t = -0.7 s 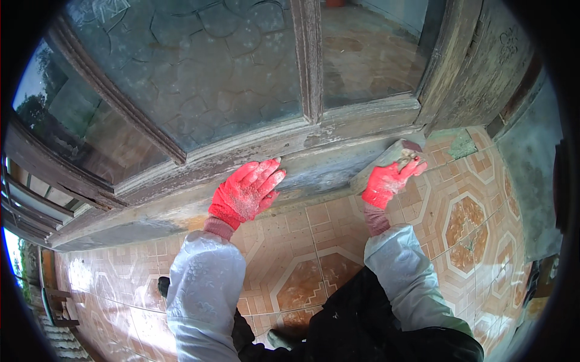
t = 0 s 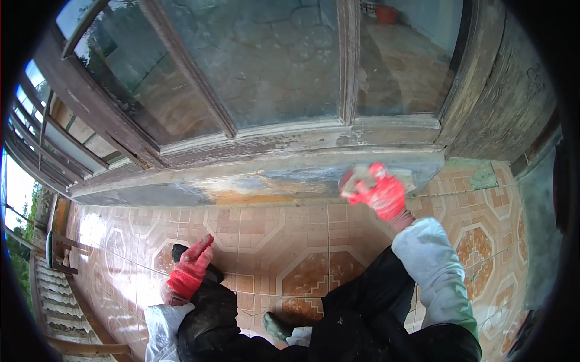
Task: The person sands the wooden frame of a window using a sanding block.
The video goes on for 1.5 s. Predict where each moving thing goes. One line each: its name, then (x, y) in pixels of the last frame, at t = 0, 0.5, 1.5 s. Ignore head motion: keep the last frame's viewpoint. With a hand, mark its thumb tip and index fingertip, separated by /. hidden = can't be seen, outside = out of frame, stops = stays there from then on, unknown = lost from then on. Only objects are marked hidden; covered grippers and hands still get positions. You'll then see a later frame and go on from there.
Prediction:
rectangular sanding block: (376, 180) (362, 190) (326, 191)
left hand: (212, 251)/(209, 236) (211, 260)/(206, 245) (233, 290)/(235, 277)
right hand: (360, 191)/(357, 184) (354, 178)/(340, 179) (311, 200)/(288, 197)

